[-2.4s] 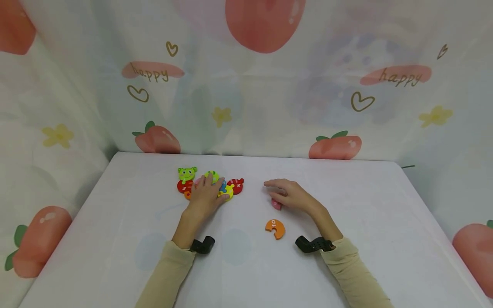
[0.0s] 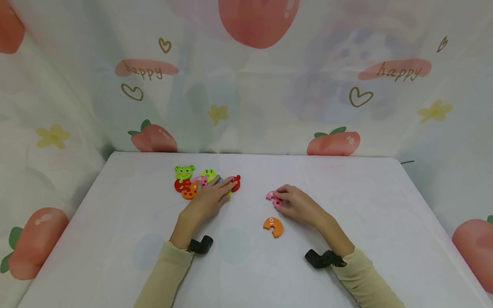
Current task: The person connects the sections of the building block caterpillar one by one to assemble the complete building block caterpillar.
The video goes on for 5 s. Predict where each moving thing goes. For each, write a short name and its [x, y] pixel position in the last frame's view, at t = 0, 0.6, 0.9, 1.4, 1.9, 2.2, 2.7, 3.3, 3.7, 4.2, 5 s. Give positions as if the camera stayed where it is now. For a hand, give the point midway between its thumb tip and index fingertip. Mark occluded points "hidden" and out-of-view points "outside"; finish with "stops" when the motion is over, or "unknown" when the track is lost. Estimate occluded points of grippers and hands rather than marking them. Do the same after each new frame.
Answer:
pink spotted caterpillar block: [274, 198] [253, 181] [244, 176] stops
right hand: [283, 201] [261, 185] [251, 176] [247, 176] [247, 177] [247, 177] [248, 178] [253, 178] [267, 195] [284, 228] [282, 234]

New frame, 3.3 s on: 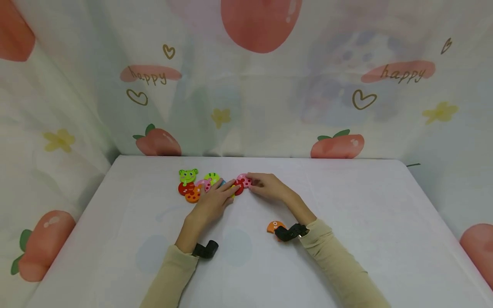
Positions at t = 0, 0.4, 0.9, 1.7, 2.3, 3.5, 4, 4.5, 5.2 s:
orange caterpillar tail block: [277, 228] [277, 228] [278, 230] [278, 231] [277, 232] [254, 186] [251, 184] [250, 184] [258, 185]
right hand: [256, 181] [270, 198] [287, 232] [286, 237] [283, 234] [259, 187] [258, 186] [258, 188] [265, 190]

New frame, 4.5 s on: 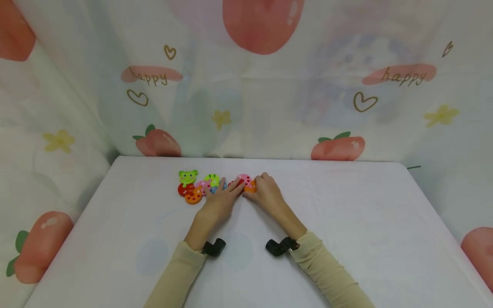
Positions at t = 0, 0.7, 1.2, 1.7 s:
multicolored block caterpillar with green head: [210, 188] [217, 188] [227, 188] [232, 188]
pink spotted caterpillar block: [244, 181] [252, 181] [262, 180] [268, 181]
orange caterpillar tail block: [250, 186] [258, 187] [268, 186] [274, 188]
right hand: [258, 190] [266, 191] [276, 190] [281, 192]

